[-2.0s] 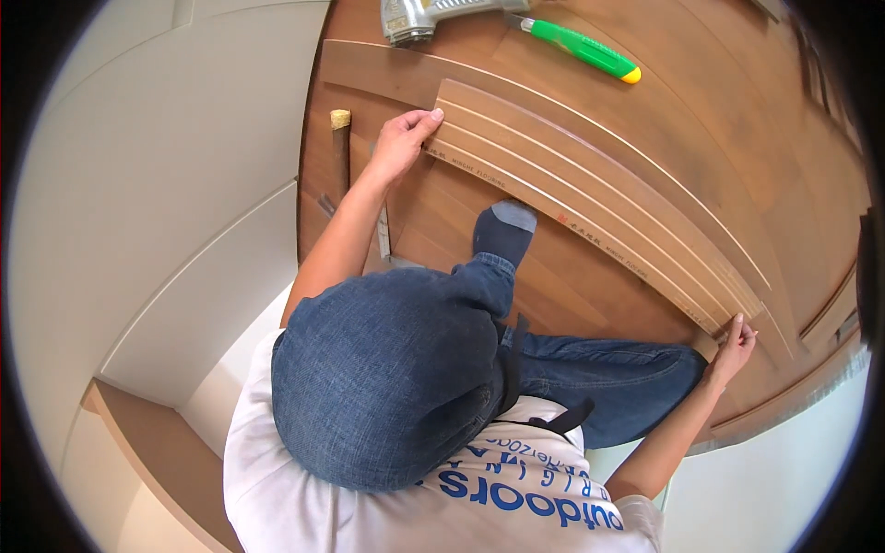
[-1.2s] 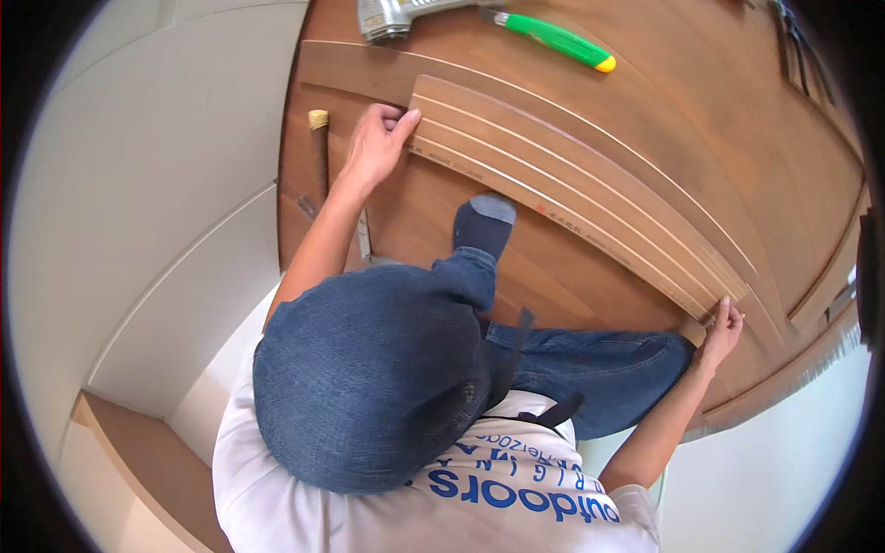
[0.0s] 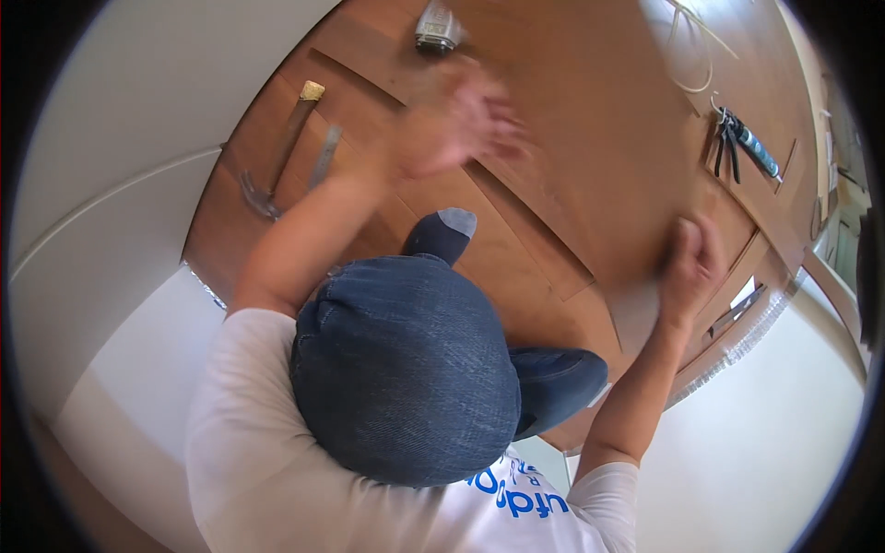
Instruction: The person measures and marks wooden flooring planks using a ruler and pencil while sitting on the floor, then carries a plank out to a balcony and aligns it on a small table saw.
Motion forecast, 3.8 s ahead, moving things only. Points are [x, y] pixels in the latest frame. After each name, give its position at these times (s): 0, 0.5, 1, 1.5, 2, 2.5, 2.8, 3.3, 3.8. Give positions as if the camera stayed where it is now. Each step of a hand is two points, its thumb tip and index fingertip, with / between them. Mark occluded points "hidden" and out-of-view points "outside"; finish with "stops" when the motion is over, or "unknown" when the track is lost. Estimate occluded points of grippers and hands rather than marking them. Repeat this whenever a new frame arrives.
wooden flooring plank with grooved back: [588, 131] [515, 189] [520, 204] [514, 211] [513, 211] [531, 225] [534, 235] stops
red pencil: hidden [574, 181] hidden hidden hidden hidden hidden [622, 339] [622, 340]
left hand: [457, 90]/[515, 98] [423, 123]/[394, 141] [418, 102]/[387, 126] [419, 111]/[392, 133] [418, 109]/[390, 135] [381, 93]/[376, 110] [385, 90]/[377, 107] [380, 83]/[370, 99] [389, 87]/[380, 105]
right hand: [682, 219]/[683, 213] [547, 201]/[560, 199] [637, 361]/[639, 361] [625, 330]/[620, 333] [626, 329]/[621, 332] [621, 325]/[615, 328] [614, 329]/[608, 334] stops

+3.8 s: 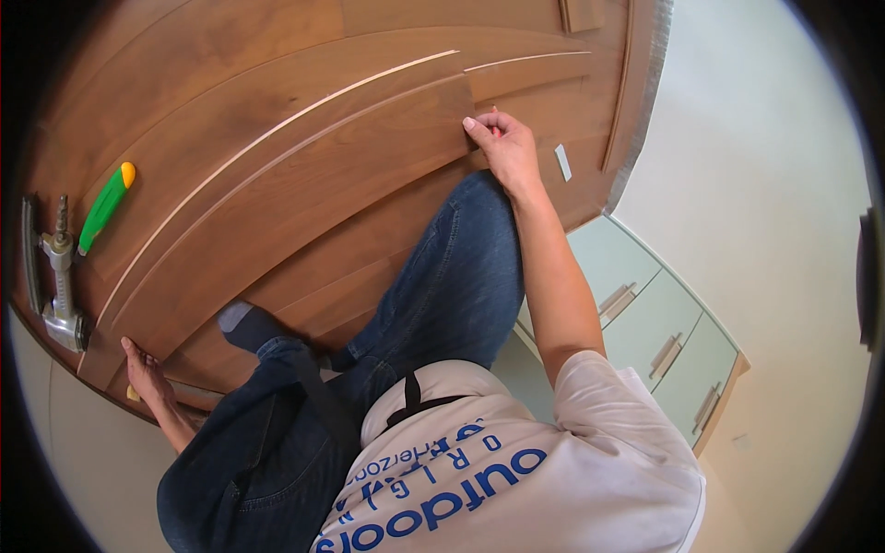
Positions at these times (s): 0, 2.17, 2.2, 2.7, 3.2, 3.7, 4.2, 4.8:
wooden flooring plank with grooved back: [274, 213] [284, 211] [283, 208] [277, 209] [276, 215] [264, 225] [206, 262] [213, 273]
red pencil: [495, 119] [498, 111] [498, 111] [497, 112] [499, 112] [340, 148] [146, 251] [116, 316]
left hand: [124, 337]/[140, 334] [200, 310]/[176, 279] [224, 302]/[202, 259] [234, 297]/[232, 239] [232, 299]/[234, 237] [243, 293]/[239, 237] [248, 263]/[247, 227] [239, 264]/[238, 225]
right hand: [467, 123]/[473, 128] [474, 121]/[476, 128] [473, 120]/[475, 128] [470, 122]/[474, 129] [473, 121]/[475, 128] [473, 116]/[476, 120] [149, 247]/[149, 233] [114, 315]/[116, 300]

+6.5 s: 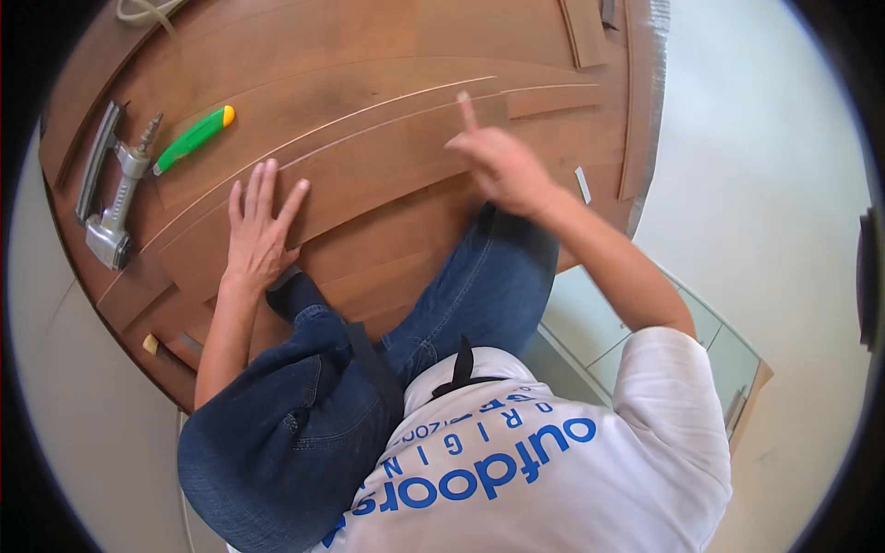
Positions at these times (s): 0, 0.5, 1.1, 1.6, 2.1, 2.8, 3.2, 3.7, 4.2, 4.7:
wooden flooring plank with grooved back: [325, 187] [363, 225] [594, 76] [617, 123] [630, 106] stops
long brown flooring plank: [290, 153] [290, 153] [290, 153] [290, 153] [290, 153] [290, 153] [290, 153] [263, 203] [389, 96] hidden
short wooden plank offcut: [553, 100] [553, 100] [553, 100] [553, 100] [553, 100] [519, 66] [252, 171] [260, 196] [496, 87] [757, 8]
red pencil: hidden [445, 111] hidden hidden hidden hidden [272, 124] [267, 136] [566, 33] hidden
left hand: [290, 245]/[302, 180] [300, 301]/[304, 248] [251, 273]/[245, 245] [272, 295]/[270, 269] [273, 298]/[268, 272] [265, 299]/[258, 282] [269, 309]/[262, 294] [252, 318]/[243, 302] [165, 342]/[155, 328] unknown
right hand: [471, 166]/[456, 148] [437, 165]/[447, 133] [614, 154]/[602, 169] [622, 165]/[613, 173] [579, 127]/[589, 104] [545, 98]/[546, 66] [302, 173]/[271, 144] [316, 202]/[282, 154] [543, 112]/[562, 32] unknown

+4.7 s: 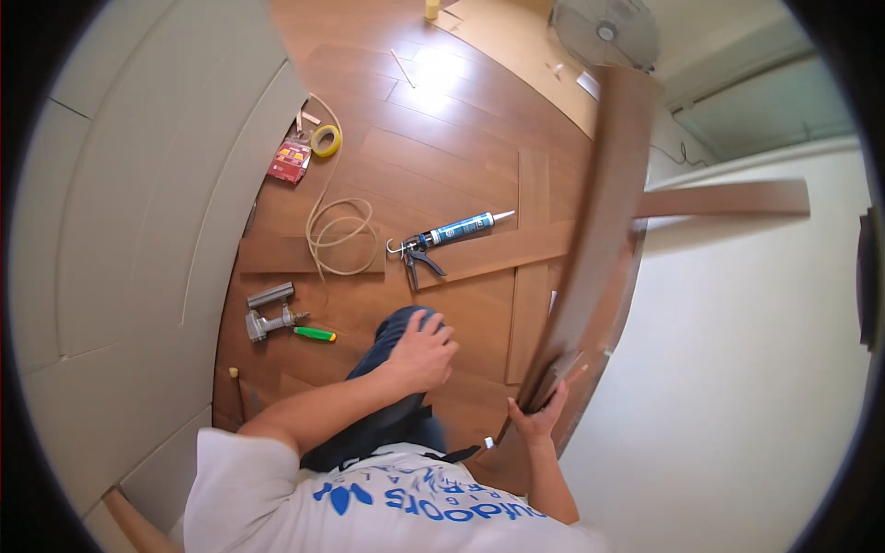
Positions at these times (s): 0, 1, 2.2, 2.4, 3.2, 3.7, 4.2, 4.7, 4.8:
long brown flooring plank: [597, 249] [616, 261] outside outside outside [116, 65] [79, 151] [66, 241] [69, 256]
red pencil: [577, 376] [710, 298] outside outside hidden hidden hidden hidden hidden
left hand: [448, 362]/[449, 348] [277, 331]/[280, 334] [353, 34]/[361, 42] [307, 8]/[310, 17] outside [65, 128]/[65, 136] unknown
right hand: [507, 401]/[555, 377] [687, 319]/[698, 321] outside outside outside [117, 32]/[122, 28] [65, 121]/[68, 118] [46, 205]/[48, 203] [49, 220]/[51, 218]

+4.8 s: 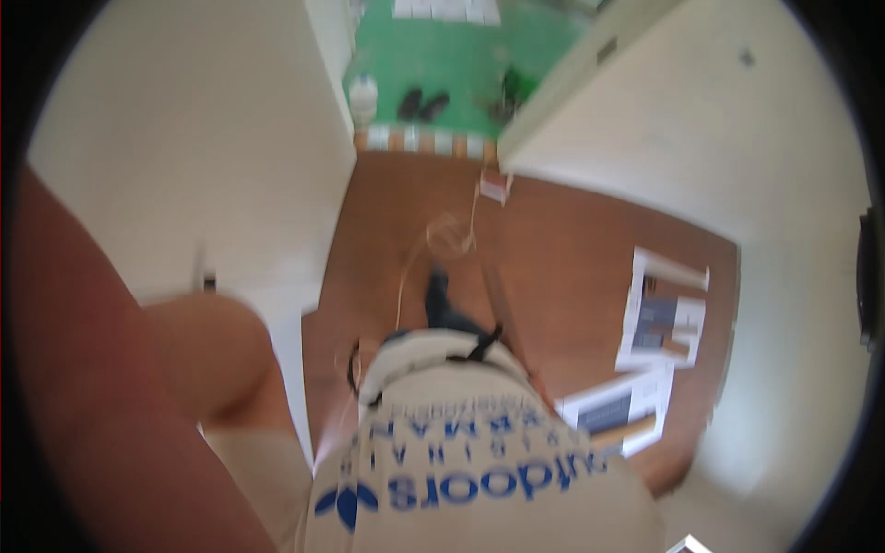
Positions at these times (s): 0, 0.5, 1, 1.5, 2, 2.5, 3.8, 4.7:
long brown flooring plank: [501, 311] [496, 226] [485, 126] [493, 97] [481, 96] [473, 81] [425, 10] [496, 15]
right hand: [510, 377]/[517, 377] [471, 200]/[488, 209] [485, 168]/[502, 179] [508, 125]/[517, 138] [500, 122]/[510, 139] [491, 101]/[504, 119] [437, 18]/[448, 26] [468, 4]/[471, 15]

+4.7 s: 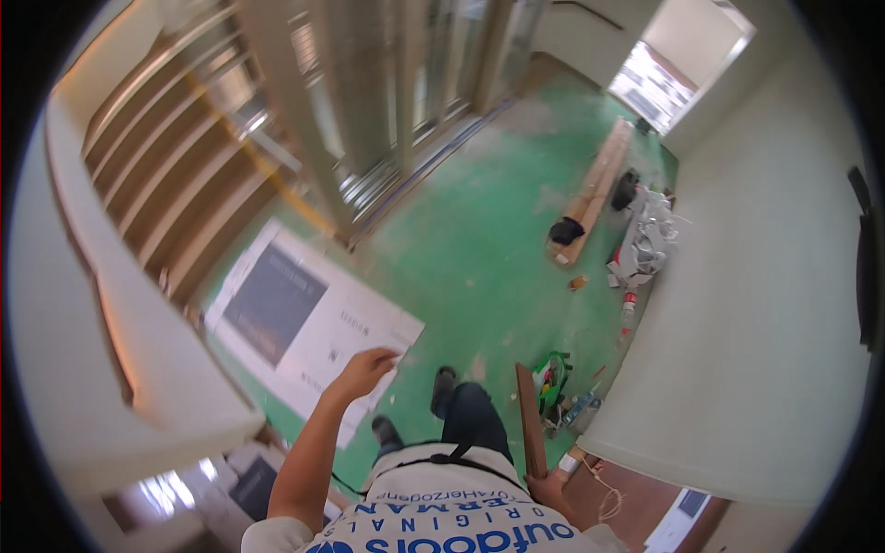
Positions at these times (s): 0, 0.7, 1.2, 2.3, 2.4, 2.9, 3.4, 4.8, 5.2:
long brown flooring plank: [530, 419] [562, 236] [583, 180] [637, 101] [641, 95] [664, 86] [673, 84] [673, 61] [665, 49]
left hand: [392, 364]/[396, 357] [399, 219]/[399, 219] [499, 80]/[497, 82] [586, 44]/[586, 44] [579, 48]/[578, 49] [606, 61]/[603, 63] [632, 61]/[630, 63] [647, 48]/[646, 49] [640, 27]/[640, 28]
right hand: [524, 477]/[538, 476] [555, 265]/[562, 284] [577, 195]/[587, 211] [636, 102]/[641, 110] [641, 93]/[645, 102] [662, 85]/[668, 92] [671, 82]/[673, 88] [677, 61]/[680, 66] [670, 50]/[672, 54]

